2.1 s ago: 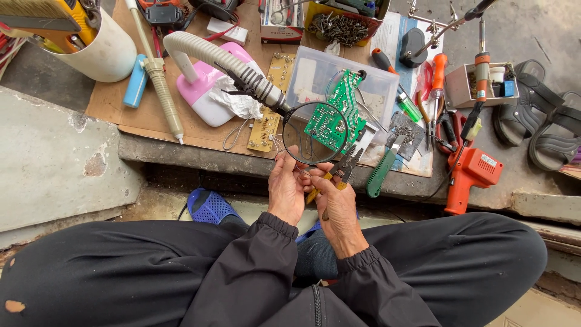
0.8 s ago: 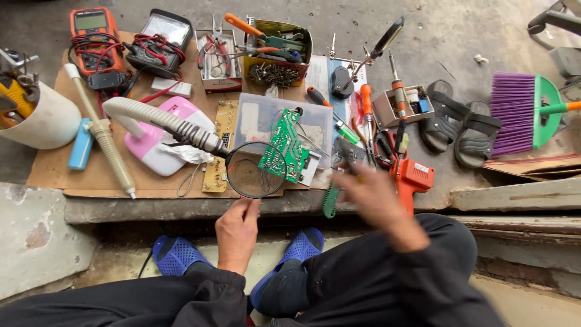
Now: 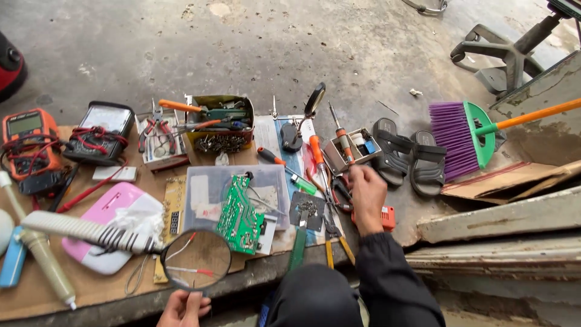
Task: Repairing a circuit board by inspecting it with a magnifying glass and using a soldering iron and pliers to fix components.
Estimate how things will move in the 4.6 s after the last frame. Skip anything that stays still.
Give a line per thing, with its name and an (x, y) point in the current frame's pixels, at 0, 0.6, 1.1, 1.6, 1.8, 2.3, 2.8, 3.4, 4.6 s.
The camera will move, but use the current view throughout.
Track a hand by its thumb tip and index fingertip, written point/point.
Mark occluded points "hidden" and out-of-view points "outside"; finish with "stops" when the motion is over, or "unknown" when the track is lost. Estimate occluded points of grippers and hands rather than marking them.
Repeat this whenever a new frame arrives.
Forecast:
soldering iron with orange and grey handle: (344, 143) (350, 136) (369, 159) (362, 160) (358, 174) (307, 263) (303, 269) (292, 299) (267, 284)
thin red and white wires: (186, 268) (193, 273) (191, 273) (183, 281) (183, 271) (198, 282) (193, 290) (195, 280) (177, 274)
left hand: (196, 292)/(196, 294) (199, 292)/(206, 287) (195, 287)/(206, 284) (189, 301)/(185, 299) (201, 295)/(201, 289) (235, 279)/(240, 273) (233, 282)/(236, 279) (214, 288)/(213, 288) (197, 277)/(202, 275)
right hand: (353, 170)/(348, 170) (353, 146)/(357, 150) (379, 164)/(382, 165) (371, 165)/(375, 167) (365, 192)/(372, 182) (320, 281)/(322, 265) (315, 290)/(316, 270) (304, 312)/(307, 296) (282, 292)/(283, 280)

